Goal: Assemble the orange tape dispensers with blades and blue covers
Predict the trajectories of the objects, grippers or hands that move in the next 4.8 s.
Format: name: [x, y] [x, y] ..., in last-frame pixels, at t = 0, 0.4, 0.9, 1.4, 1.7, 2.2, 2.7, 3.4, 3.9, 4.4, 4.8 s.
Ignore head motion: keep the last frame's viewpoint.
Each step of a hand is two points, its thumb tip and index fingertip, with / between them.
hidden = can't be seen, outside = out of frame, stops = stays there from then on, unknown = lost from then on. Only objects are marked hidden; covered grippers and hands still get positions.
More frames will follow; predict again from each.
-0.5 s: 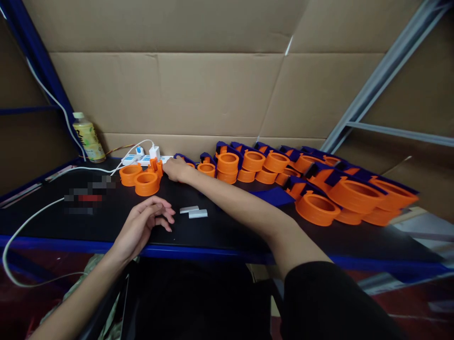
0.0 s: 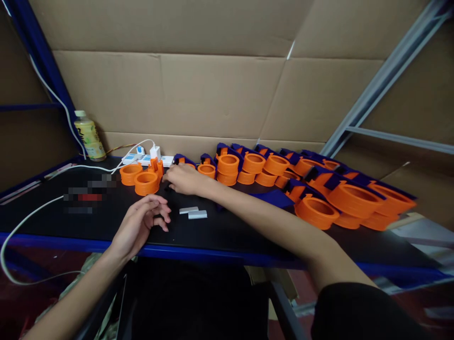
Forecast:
orange tape dispenser body: [148, 181] [144, 181] [143, 210] [142, 228] [143, 229] [145, 230] [144, 232] [145, 234] [147, 235] stops
serrated metal blade: [198, 215] [198, 215] [197, 214] [196, 213] [190, 211] [192, 212] [190, 211] [191, 206] [194, 201] [195, 195] [193, 199]
left hand: [159, 201]/[166, 201] [157, 199]/[165, 200] [132, 186]/[150, 179] [142, 189]/[158, 187] [144, 190]/[158, 189] [146, 191]/[162, 192] [148, 192]/[163, 194] [149, 193]/[165, 194] [156, 195]/[170, 195] stops
right hand: [170, 182]/[165, 180] [151, 183]/[151, 182] [171, 220]/[164, 216] [199, 217]/[194, 213] [197, 205]/[193, 205] [193, 214]/[189, 209] [193, 212]/[191, 211] [190, 210]/[194, 209] [190, 193]/[190, 193] [190, 200]/[188, 193] [189, 199]/[188, 200]

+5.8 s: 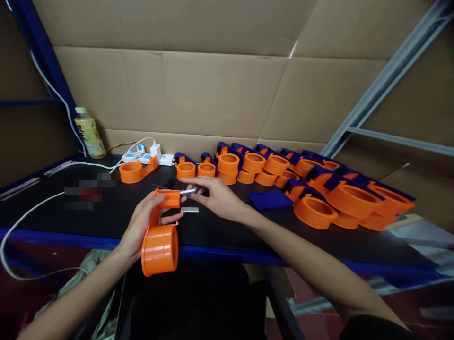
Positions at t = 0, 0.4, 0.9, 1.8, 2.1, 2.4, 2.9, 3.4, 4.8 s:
orange tape dispenser body: [160, 235] [159, 239] [162, 238] [171, 238] [169, 236] [147, 228] [153, 221] [169, 229] [158, 234]
serrated metal blade: [189, 192] [190, 200] [190, 190] [178, 194] [172, 193] [153, 185] [148, 182] [159, 186] [151, 187]
small black roller: [159, 187] [159, 187] [159, 187] [159, 187] [159, 187] [164, 181] [171, 172] [161, 190] [156, 191]
left hand: [167, 194]/[171, 191] [175, 200]/[178, 197] [172, 196]/[174, 194] [176, 202]/[179, 196] [170, 200]/[179, 194] [148, 194]/[160, 181] [147, 191]/[156, 186] [165, 197]/[166, 188] [152, 190]/[163, 190]
right hand: [192, 193]/[179, 180] [191, 203]/[185, 199] [195, 192]/[183, 179] [182, 193]/[172, 182] [177, 190]/[182, 193] [167, 180]/[164, 178] [174, 176]/[169, 172] [172, 189]/[168, 183] [217, 200]/[212, 193]

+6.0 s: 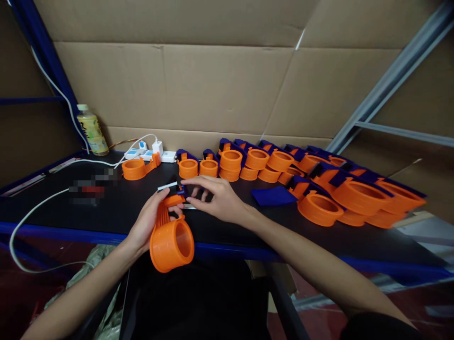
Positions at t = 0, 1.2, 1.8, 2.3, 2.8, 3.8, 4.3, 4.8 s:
orange tape dispenser body: [171, 234] [169, 237] [165, 239] [167, 240] [171, 244] [160, 217] [156, 216] [167, 216]
small black roller: [172, 191] [175, 193] [174, 194] [170, 195] [169, 198] [138, 182] hidden hidden
small blue side cap: [182, 193] [184, 195] [183, 198] [183, 199] [182, 200] [151, 183] [153, 185] [154, 187]
blue plastic cover: [274, 195] [274, 195] [274, 195] [274, 195] [274, 195] [274, 195] [274, 195] [260, 196]
left hand: [169, 189]/[177, 194] [172, 191]/[178, 195] [172, 191]/[179, 198] [177, 199]/[179, 198] [177, 203]/[178, 198] [131, 188]/[152, 179] [136, 182]/[168, 179] [153, 184]/[178, 184]
right hand: [191, 198]/[181, 184] [190, 202]/[184, 187] [190, 207]/[181, 192] [189, 205]/[181, 191] [191, 209]/[179, 194] [171, 208]/[171, 207] [197, 201]/[199, 202] [255, 198]/[256, 199]

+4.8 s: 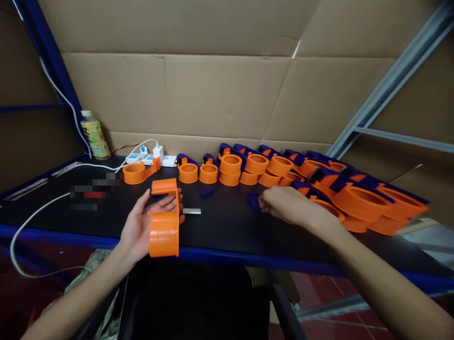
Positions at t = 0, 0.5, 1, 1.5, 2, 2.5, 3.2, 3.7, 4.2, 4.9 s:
orange tape dispenser body: [165, 221] [173, 224] [181, 235] [184, 234] [181, 235] [170, 233] [167, 218] [202, 153] [207, 159] [205, 159]
small blue side cap: [152, 192] [153, 194] [155, 209] [157, 212] [156, 216] [153, 252] [141, 196] [198, 134] [205, 146] [203, 146]
blue plastic cover: [258, 201] [227, 184] [187, 206] [187, 209] [187, 211] [191, 237] [171, 203] [207, 140] [212, 148] [210, 148]
left hand: [152, 189]/[177, 189] [156, 190]/[174, 191] [165, 209]/[168, 203] [170, 212]/[168, 200] [171, 216]/[168, 200] [169, 258]/[162, 206] [153, 195]/[156, 189] [160, 196]/[167, 189] [166, 201]/[173, 199] [167, 202]/[174, 202]
right hand: [253, 203]/[255, 204] [232, 182]/[232, 178] [181, 224]/[176, 191] [180, 221]/[176, 198] [181, 225]/[174, 204] [185, 219]/[176, 205] [179, 214]/[172, 195] [209, 148]/[209, 142] [215, 154]/[216, 147] [205, 149]/[207, 146]

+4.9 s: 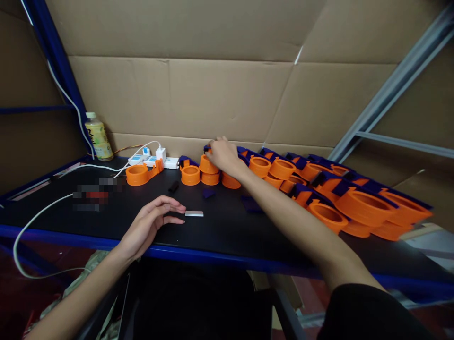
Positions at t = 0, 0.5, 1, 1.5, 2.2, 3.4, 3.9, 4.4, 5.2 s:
orange tape dispenser body: [141, 174] [141, 174] [141, 174] [136, 169] [154, 220] [166, 240] [165, 242] [155, 226] [175, 235]
serrated metal blade: [194, 213] [194, 213] [194, 213] [194, 213] [191, 213] [189, 193] [177, 197] [157, 187] [166, 191]
small black roller: [174, 187] [174, 187] [174, 187] [174, 187] [174, 187] [174, 187] [174, 187] [174, 185] [168, 196]
left hand: [172, 204]/[179, 204] [171, 204]/[178, 205] [171, 204]/[178, 205] [145, 195]/[155, 194] [154, 192]/[161, 186] [177, 202]/[176, 202] [178, 205]/[181, 203] [154, 193]/[165, 191] [170, 200]/[168, 196]
right hand: [208, 151]/[211, 148] [189, 173]/[186, 174] [172, 170]/[172, 169] [144, 174]/[145, 171] [192, 215]/[186, 205] [193, 195]/[193, 197] [181, 197]/[181, 197] [181, 188]/[173, 187] [178, 196]/[171, 190]

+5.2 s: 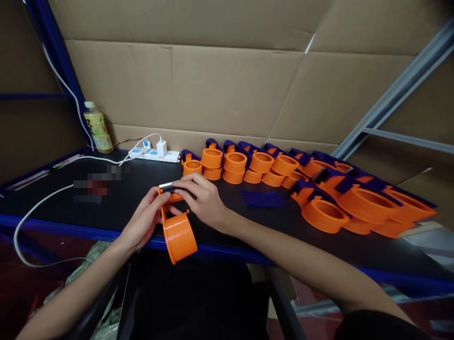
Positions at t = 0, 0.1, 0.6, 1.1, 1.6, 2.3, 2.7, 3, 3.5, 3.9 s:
orange tape dispenser body: [177, 228] [176, 226] [156, 228] [159, 231] [159, 231] [160, 234] [162, 236] [162, 239] [167, 244] [186, 234]
serrated metal blade: [167, 184] [166, 184] [155, 182] [159, 184] [162, 184] [164, 186] [165, 187] [168, 188] [167, 191] [170, 181]
small black roller: [169, 189] [168, 188] [159, 187] [163, 189] [165, 189] [169, 190] [171, 191] [172, 193] [167, 198] [172, 187]
small blue side cap: hidden hidden [209, 188] [205, 196] [203, 199] [178, 192] [180, 189] [178, 194] [177, 200] [185, 187]
left hand: [171, 193]/[169, 190] [170, 193]/[168, 190] [155, 184]/[166, 190] [160, 184]/[169, 196] [161, 185]/[170, 194] [165, 188]/[169, 196] [168, 191]/[168, 193] [171, 192]/[169, 194] [175, 203]/[173, 200] [161, 193]/[172, 184]
right hand: [179, 189]/[172, 184] [183, 192]/[172, 187] [205, 185]/[191, 184] [208, 199]/[201, 195] [205, 206]/[199, 197] [181, 201]/[177, 182] [179, 197]/[179, 186] [177, 200]/[180, 193] [174, 209]/[181, 200] [191, 187]/[182, 182]

